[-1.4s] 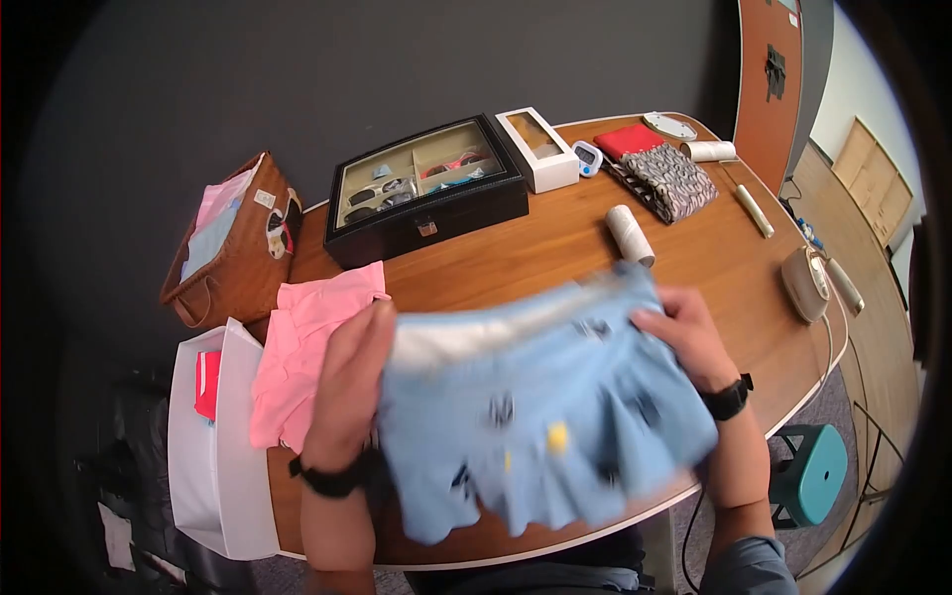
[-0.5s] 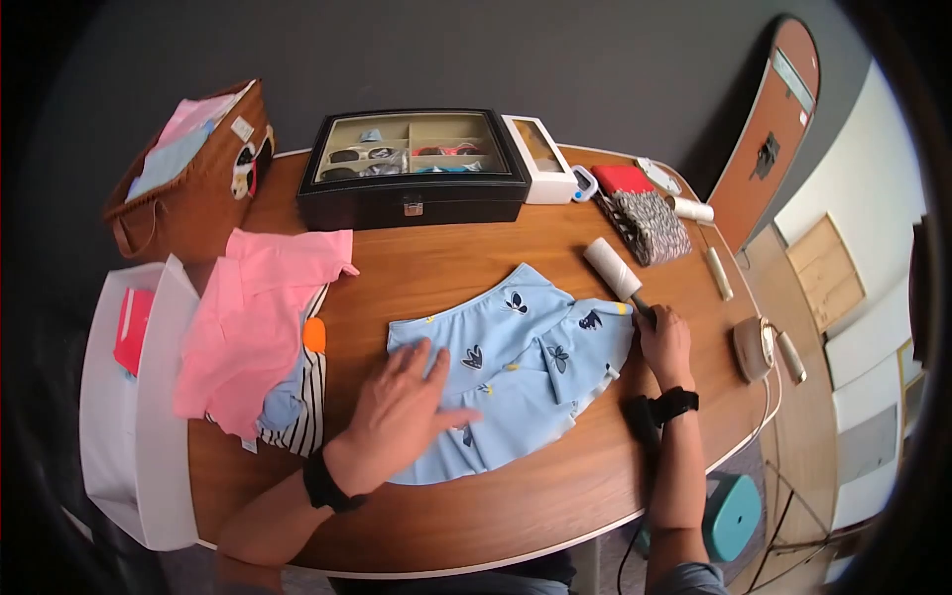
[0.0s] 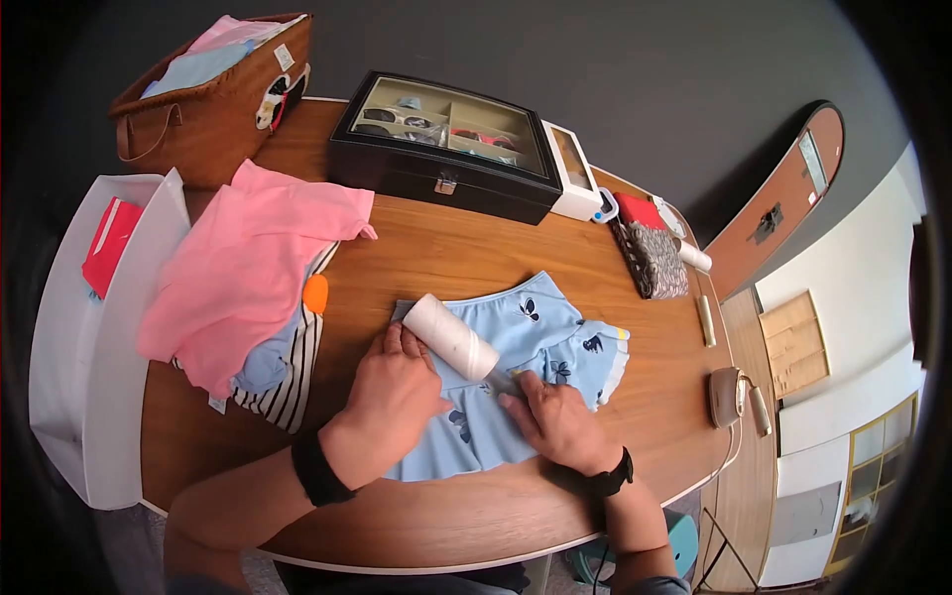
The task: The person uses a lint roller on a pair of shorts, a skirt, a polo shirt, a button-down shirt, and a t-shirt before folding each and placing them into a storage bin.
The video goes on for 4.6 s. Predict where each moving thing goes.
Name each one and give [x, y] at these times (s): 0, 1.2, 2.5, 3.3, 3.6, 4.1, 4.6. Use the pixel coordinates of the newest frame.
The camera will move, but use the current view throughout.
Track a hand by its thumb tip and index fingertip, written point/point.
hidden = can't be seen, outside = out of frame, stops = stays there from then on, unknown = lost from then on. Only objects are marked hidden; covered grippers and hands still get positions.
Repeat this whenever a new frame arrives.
lint roller with gray handle: [461, 345] [578, 293] [502, 350] [498, 367] [601, 309] [514, 338] [593, 282]
left hand: [440, 404]/[413, 336] [438, 399]/[404, 319] [431, 387]/[380, 306] [428, 389]/[385, 303] stops
right hand: [507, 402]/[524, 393] [592, 342]/[603, 350] [562, 378]/[573, 377] [550, 404]/[555, 400] [613, 357]/[617, 374] [562, 385]/[570, 384] [607, 339]/[608, 352]

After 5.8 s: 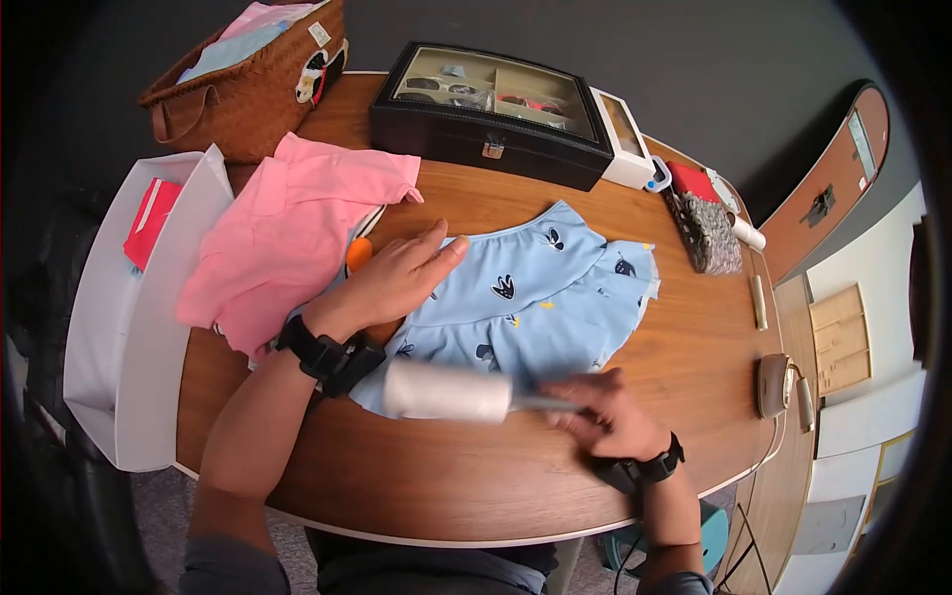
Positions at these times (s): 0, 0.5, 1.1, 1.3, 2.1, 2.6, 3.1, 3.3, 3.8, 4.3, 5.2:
lint roller with gray handle: [464, 396] [529, 437] [553, 417] [561, 376] [669, 257] [612, 268] [544, 277] [632, 253] [559, 277] [535, 299] [657, 258]
left hand: [459, 245]/[437, 231] [469, 260]/[442, 228] [465, 283]/[451, 229] [465, 284]/[452, 229] [462, 360]/[469, 256] unknown
right hand: [550, 419]/[542, 388] [604, 423]/[587, 400] [619, 412]/[604, 387] [622, 393]/[611, 367] [669, 309]/[673, 333] [626, 326]/[635, 341] [582, 341]/[598, 347] [628, 316]/[639, 334] [592, 343]/[610, 359] [575, 363]/[594, 371] [649, 320]/[654, 344]

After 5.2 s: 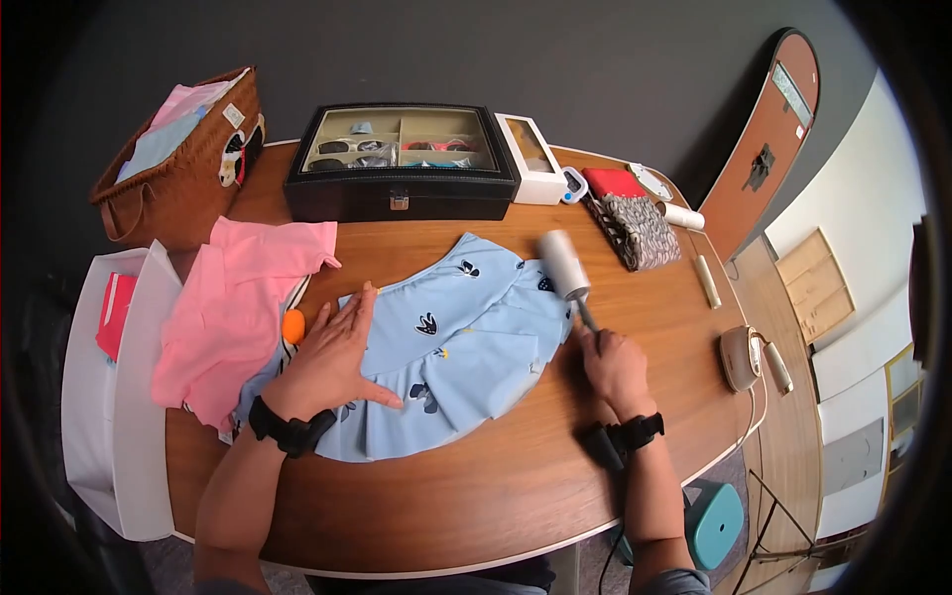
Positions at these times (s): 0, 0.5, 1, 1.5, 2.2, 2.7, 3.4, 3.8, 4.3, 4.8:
light blue patterned skirt: [443, 348] [443, 348] [443, 348] [443, 348] [512, 375] [496, 383] [513, 389] [465, 346] [469, 374] [478, 378]
lint roller with gray handle: [567, 274] [440, 374] [616, 272] [623, 277] stops
right hand: [577, 332]/[591, 353] [520, 398]/[539, 399] [623, 319]/[630, 343] [623, 331]/[637, 349] [475, 487]/[475, 397] [532, 446]/[500, 427] [649, 301]/[632, 293] [533, 388]/[536, 353] [530, 372]/[526, 343] [550, 330]/[572, 293]

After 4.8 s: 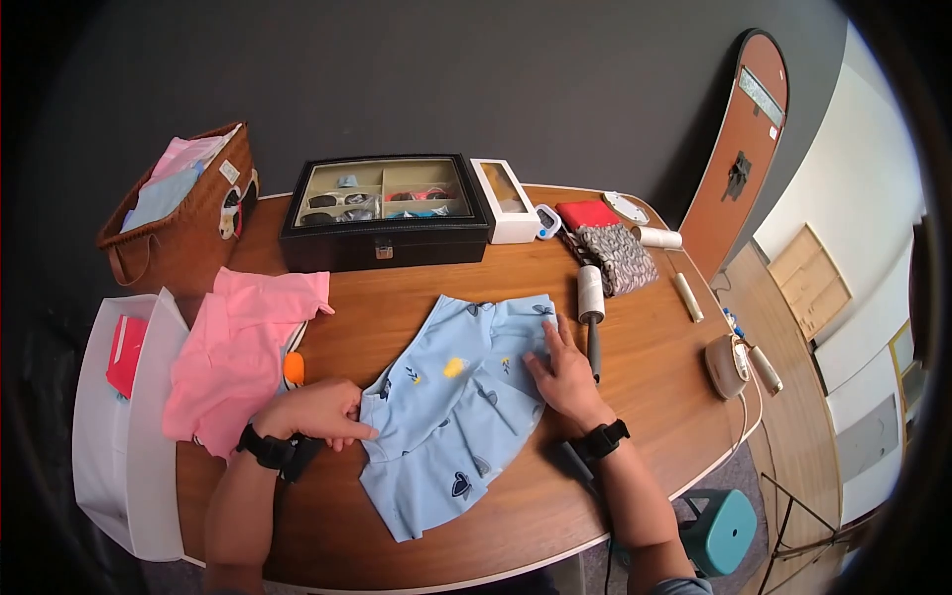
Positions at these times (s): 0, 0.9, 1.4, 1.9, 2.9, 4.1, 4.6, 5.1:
light blue patterned skirt: [458, 405] [447, 381] stops
lint roller with gray handle: [591, 303] [522, 292] [507, 300] [510, 305] [471, 320] [454, 354] [550, 296] [519, 318]
left hand: [379, 440]/[355, 439] [398, 454]/[414, 381] [399, 463]/[416, 388] [400, 464]/[415, 386] [396, 459]/[405, 375] [398, 456]/[398, 367] [401, 453]/[392, 360] [401, 445]/[383, 352]
right hand: [529, 359]/[548, 323] [543, 361]/[551, 358] [532, 358]/[543, 358] [533, 349]/[544, 358] [514, 360]/[528, 365] [517, 398]/[537, 401] [579, 349]/[593, 365] [559, 365]/[573, 377]

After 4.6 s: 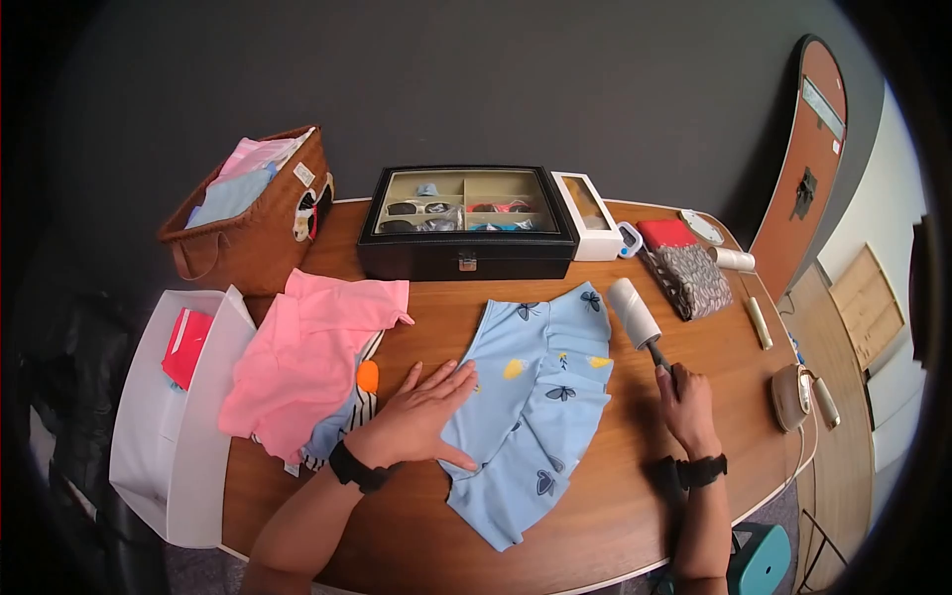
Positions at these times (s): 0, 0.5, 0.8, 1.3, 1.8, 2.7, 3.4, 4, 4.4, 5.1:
lint roller with gray handle: [637, 320] [604, 342] [526, 405] [560, 353] [478, 429] [528, 509] [534, 413] [504, 462] [507, 494] [554, 421]
left hand: [471, 469]/[471, 375] [472, 461]/[463, 367] [472, 462]/[462, 367] [473, 437]/[459, 353] [442, 382]/[454, 350] [455, 433]/[465, 363] [452, 442]/[464, 364] [449, 430]/[464, 364] [452, 429]/[465, 364] [451, 446]/[465, 364]
right hand: [657, 374]/[669, 391] [637, 389]/[648, 402] [593, 435]/[602, 434] [610, 399]/[625, 407] [551, 454]/[571, 449] [581, 486]/[615, 474] [586, 425]/[616, 436] [558, 467]/[589, 463] [562, 483]/[589, 476] [603, 439]/[630, 443]

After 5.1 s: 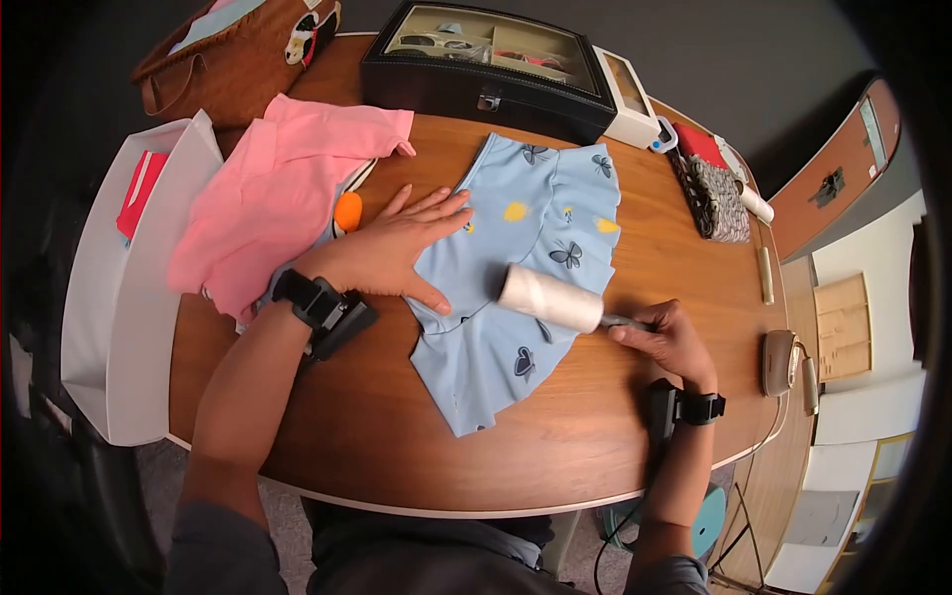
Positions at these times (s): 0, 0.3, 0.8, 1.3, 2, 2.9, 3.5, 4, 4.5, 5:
lint roller with gray handle: [562, 302] [631, 245] [557, 324] [623, 244] [630, 227] [645, 216] [553, 221] [654, 197] [664, 224] [548, 230]
right hand: [615, 337]/[640, 350] [658, 291]/[672, 323] [618, 335]/[647, 354] [663, 287]/[682, 322] [652, 279]/[663, 317] [654, 266]/[661, 301] [602, 283]/[621, 299] [666, 264]/[671, 296] [668, 278]/[673, 305] [595, 298]/[617, 322]

